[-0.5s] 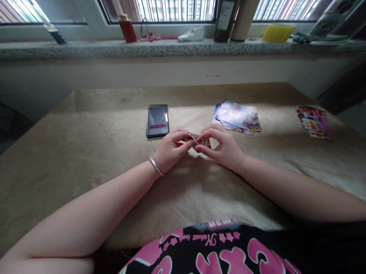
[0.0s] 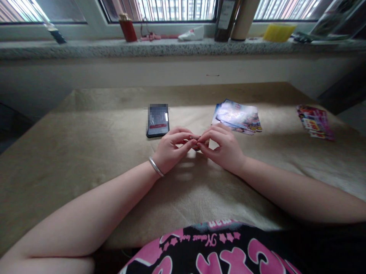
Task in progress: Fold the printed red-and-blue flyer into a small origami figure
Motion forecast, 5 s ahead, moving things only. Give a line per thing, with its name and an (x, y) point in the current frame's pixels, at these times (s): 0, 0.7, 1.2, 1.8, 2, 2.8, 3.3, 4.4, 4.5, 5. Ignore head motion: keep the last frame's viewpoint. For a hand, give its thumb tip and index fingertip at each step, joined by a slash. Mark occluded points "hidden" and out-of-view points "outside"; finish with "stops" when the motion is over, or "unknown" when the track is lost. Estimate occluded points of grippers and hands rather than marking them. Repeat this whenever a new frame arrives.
folded red-and-white printed flyer: (197, 144) (196, 145) (195, 143) (196, 140) (198, 142) (195, 140) (197, 143) (190, 145) (189, 148) (197, 135)
left hand: (197, 142)/(198, 139) (196, 140)/(197, 140) (194, 138)/(194, 137) (184, 131)/(188, 132) (194, 140)/(193, 137) (185, 131)/(191, 131) (200, 144)/(199, 137) (195, 136)/(188, 141) (191, 131)/(184, 143) (192, 146)/(197, 145)
right hand: (199, 144)/(201, 146) (201, 143)/(203, 144) (198, 144)/(201, 145) (202, 143)/(204, 144) (200, 142)/(203, 144) (201, 139)/(201, 141) (197, 138)/(199, 139) (192, 147)/(198, 144) (191, 150)/(197, 146) (200, 139)/(201, 133)

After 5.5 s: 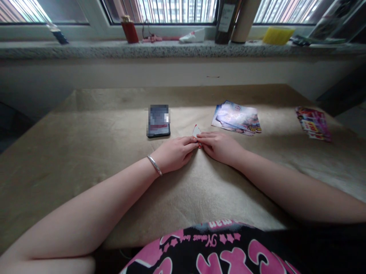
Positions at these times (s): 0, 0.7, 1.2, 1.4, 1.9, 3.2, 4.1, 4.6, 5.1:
left hand: (194, 152)/(200, 147) (189, 152)/(200, 149) (191, 151)/(198, 144) (191, 151)/(196, 141) (185, 151)/(194, 143) (190, 150)/(192, 146) (192, 142)/(192, 138) (191, 144)/(195, 130) (191, 143)/(194, 141)
right hand: (202, 145)/(194, 142) (198, 138)/(194, 132) (203, 145)/(195, 141) (206, 145)/(199, 144) (211, 144)/(205, 145) (204, 144)/(202, 144) (201, 142)/(205, 139) (200, 144)/(203, 142) (203, 141)/(202, 140)

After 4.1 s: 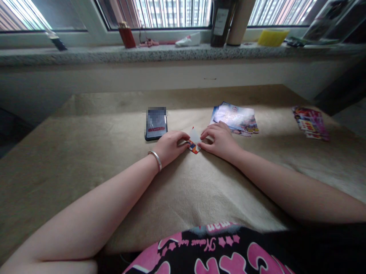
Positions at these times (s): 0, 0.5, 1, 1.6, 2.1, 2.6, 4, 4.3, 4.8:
left hand: (188, 144)/(189, 140) (188, 146)/(191, 133) (188, 146)/(191, 144) (189, 145)/(191, 145) (190, 147)/(194, 147) (187, 148)/(191, 148) (190, 155)/(195, 147) (191, 156)/(196, 148) (188, 150)/(192, 149)
right hand: (198, 144)/(202, 141) (197, 146)/(200, 144) (199, 143)/(199, 142) (196, 144)/(196, 144) (201, 146)/(194, 148) (202, 147)/(198, 149) (201, 146)/(197, 139) (198, 152)/(198, 146) (200, 151)/(201, 149)

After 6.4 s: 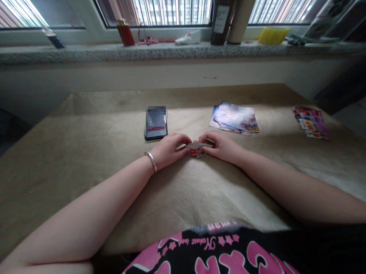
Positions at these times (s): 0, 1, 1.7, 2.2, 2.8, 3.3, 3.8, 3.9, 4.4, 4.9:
left hand: (188, 149)/(190, 146) (189, 153)/(191, 154) (184, 146)/(190, 146) (188, 154)/(197, 151) (183, 149)/(189, 148) (188, 147)/(195, 145) (188, 148)/(195, 145) (189, 147)/(193, 144) (189, 143)/(191, 138) (189, 143)/(195, 143)
right hand: (201, 149)/(201, 147) (203, 152)/(200, 154) (202, 150)/(194, 151) (206, 149)/(198, 151) (204, 143)/(201, 145) (199, 144)/(199, 137) (198, 144)/(199, 139) (199, 143)/(200, 140) (200, 143)/(201, 144) (199, 144)/(195, 146)

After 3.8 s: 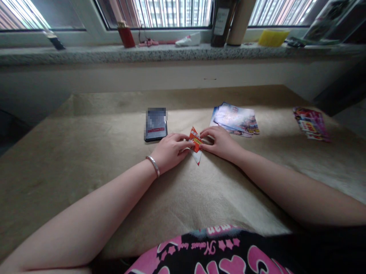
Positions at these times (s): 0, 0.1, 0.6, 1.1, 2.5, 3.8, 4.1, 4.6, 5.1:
left hand: (188, 150)/(195, 147) (189, 149)/(194, 146) (189, 145)/(191, 139) (189, 145)/(196, 145) (189, 144)/(189, 144) (188, 145)/(191, 145) (190, 147)/(191, 147) stops
right hand: (198, 146)/(199, 140) (199, 145)/(201, 142) (200, 145)/(202, 146) (199, 146)/(195, 148) (201, 142)/(199, 144) (201, 145)/(199, 147) (200, 148)/(199, 150) stops

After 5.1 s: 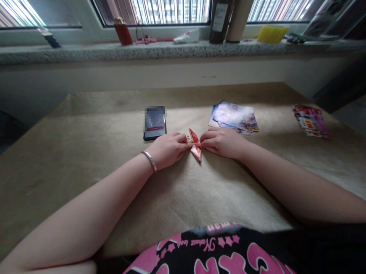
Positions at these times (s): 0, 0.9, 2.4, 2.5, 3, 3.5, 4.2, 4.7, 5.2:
left hand: (185, 150)/(191, 148) (186, 155)/(198, 149) (191, 148)/(193, 147) (190, 149)/(193, 148) (190, 149)/(188, 149) (190, 149)/(189, 149) (190, 149)/(186, 150) (191, 149)/(190, 149) (194, 149)/(189, 149)
right hand: (203, 147)/(199, 149) (206, 146)/(199, 146) (200, 148)/(194, 145) (199, 148)/(194, 145) (199, 150)/(192, 146) (202, 148)/(201, 148) (200, 149)/(198, 141) (197, 150)/(196, 149) (198, 150)/(199, 152)

